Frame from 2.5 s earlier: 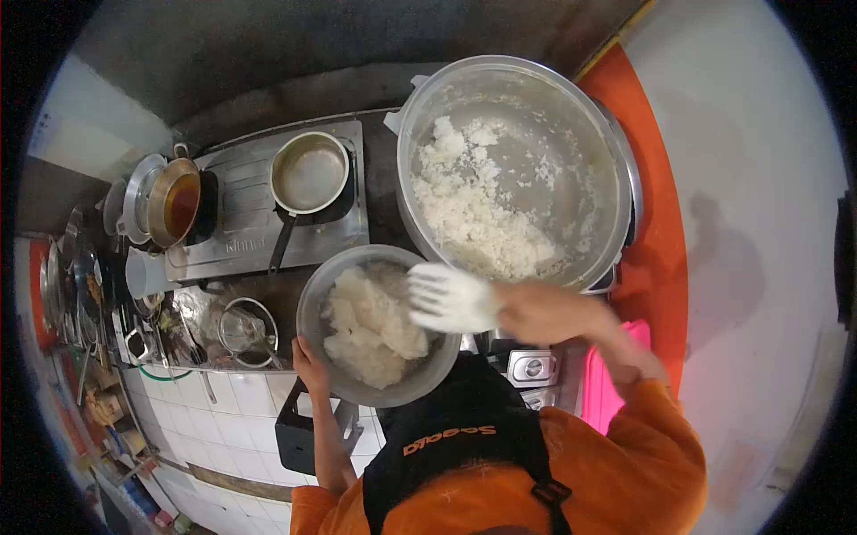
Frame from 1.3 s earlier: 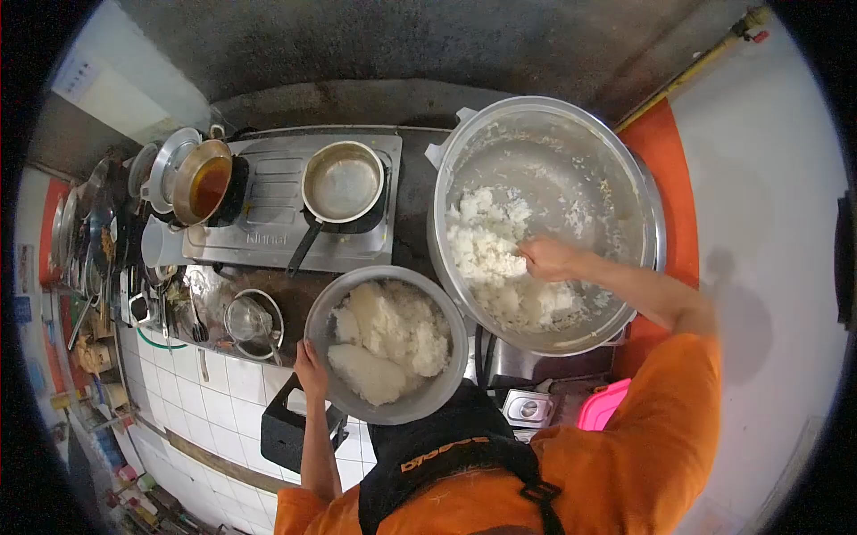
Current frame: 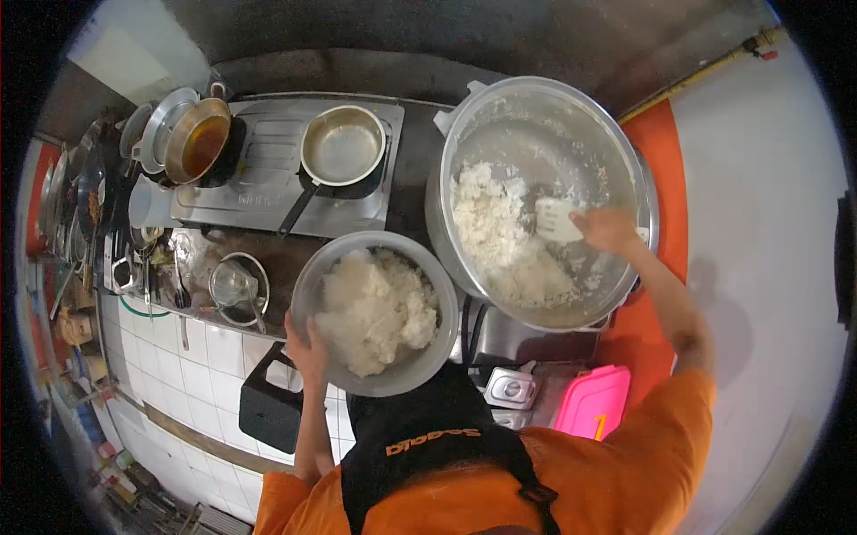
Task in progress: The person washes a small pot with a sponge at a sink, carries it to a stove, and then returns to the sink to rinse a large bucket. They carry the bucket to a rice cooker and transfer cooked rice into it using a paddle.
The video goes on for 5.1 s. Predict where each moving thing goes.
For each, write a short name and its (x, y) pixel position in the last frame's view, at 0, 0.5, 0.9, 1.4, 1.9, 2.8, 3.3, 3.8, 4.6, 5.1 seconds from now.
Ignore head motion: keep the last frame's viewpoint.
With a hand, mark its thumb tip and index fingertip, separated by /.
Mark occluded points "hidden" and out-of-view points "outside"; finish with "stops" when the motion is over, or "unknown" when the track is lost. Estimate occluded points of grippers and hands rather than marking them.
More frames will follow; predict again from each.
white slotted rice paddle: (562, 221) (502, 215) (509, 221) (528, 235) (561, 206) (539, 226) (413, 314) (569, 268) (556, 192) (544, 223)
right hand: (571, 221)/(588, 231) (490, 218)/(515, 226) (500, 224)/(510, 211) (532, 217)/(546, 217) (578, 208)/(577, 206) (539, 233)/(561, 221) (421, 352)/(436, 322) (600, 292)/(603, 275) (568, 192)/(592, 197) (545, 239)/(576, 234)

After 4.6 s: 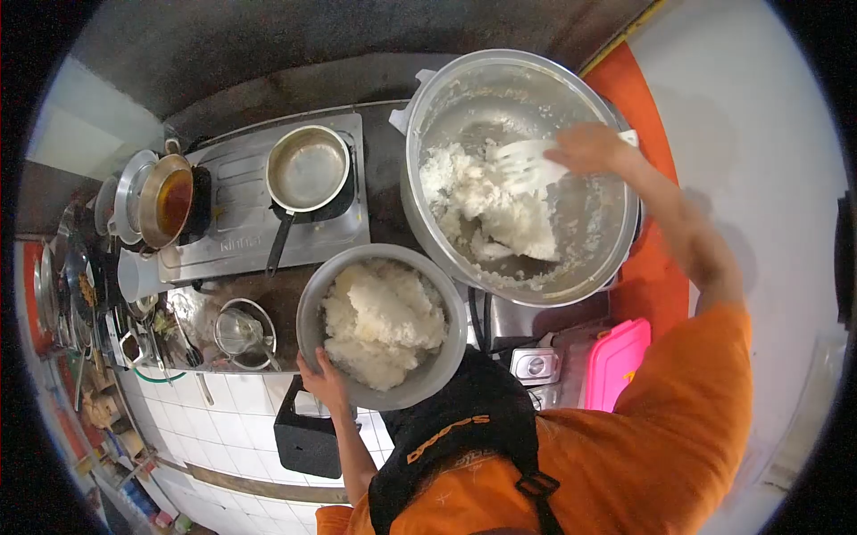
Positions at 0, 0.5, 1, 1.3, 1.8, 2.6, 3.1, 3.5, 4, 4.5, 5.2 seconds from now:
white slotted rice paddle: (533, 163) (528, 197) (498, 214) (501, 217) (531, 209) (398, 335) (401, 318) (399, 308) (370, 329) (568, 202) (497, 216)
left hand: (318, 349)/(306, 347) (320, 347)/(305, 348) (322, 349)/(300, 355) (322, 348)/(301, 354) (323, 350)/(301, 353) (340, 366)/(301, 349) (341, 360)/(318, 341) stops
right hand: (545, 161)/(571, 159) (532, 213)/(564, 200) (503, 238)/(514, 217) (505, 230)/(508, 218) (533, 214)/(532, 205) (434, 357)/(432, 329) (423, 327)/(415, 309) (419, 314)/(415, 298) (410, 340)/(404, 320) (584, 221)/(582, 227) (497, 219)/(506, 216)

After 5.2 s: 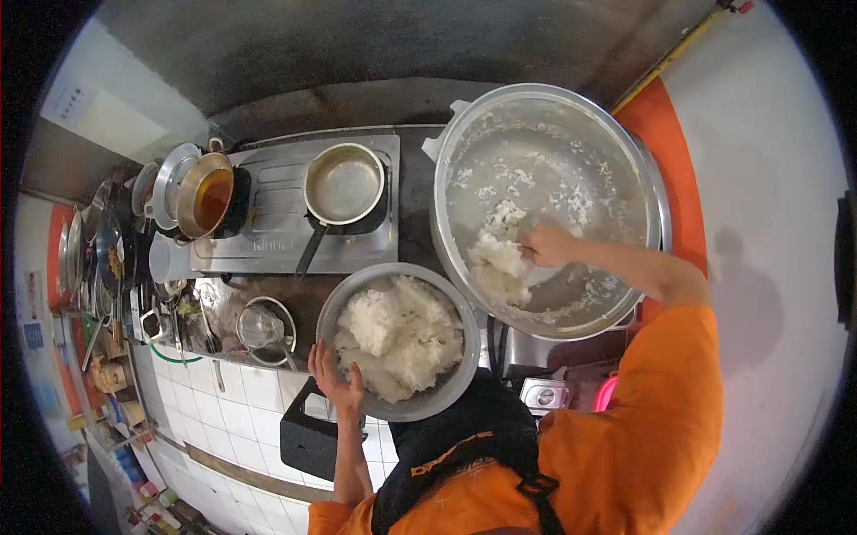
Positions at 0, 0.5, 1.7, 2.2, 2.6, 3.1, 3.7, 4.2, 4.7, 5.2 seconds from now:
white slotted rice paddle: (520, 247) (495, 328) (577, 247) (499, 208) (557, 278) (495, 194) (461, 305) (577, 250) (537, 185) (517, 230)
right hand: (519, 251)/(529, 248) (540, 344)/(542, 336) (581, 268)/(577, 270) (496, 214)/(488, 213) (570, 268)/(573, 263) (502, 200)/(499, 195) (507, 309)/(501, 288) (588, 269)/(594, 256) (543, 199)/(547, 198) (542, 234)/(546, 232)

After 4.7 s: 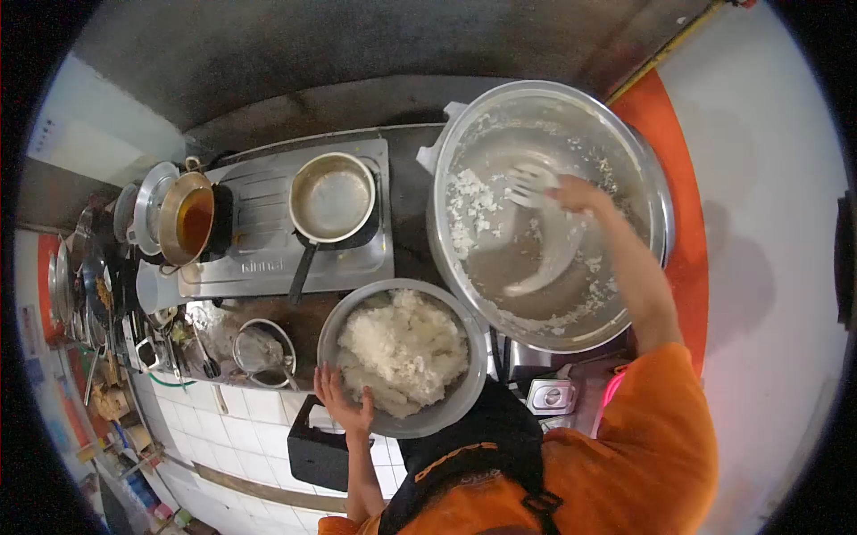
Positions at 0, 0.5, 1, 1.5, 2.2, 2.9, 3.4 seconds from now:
white slotted rice paddle: (537, 187) (518, 236) (493, 226) (495, 266) (500, 256) (585, 392) (624, 314)
right hand: (544, 202)/(547, 200) (545, 239)/(548, 235) (529, 204)/(531, 201) (512, 268)/(515, 256) (530, 270)/(525, 253) (596, 413)/(591, 401) (630, 311)/(627, 311)

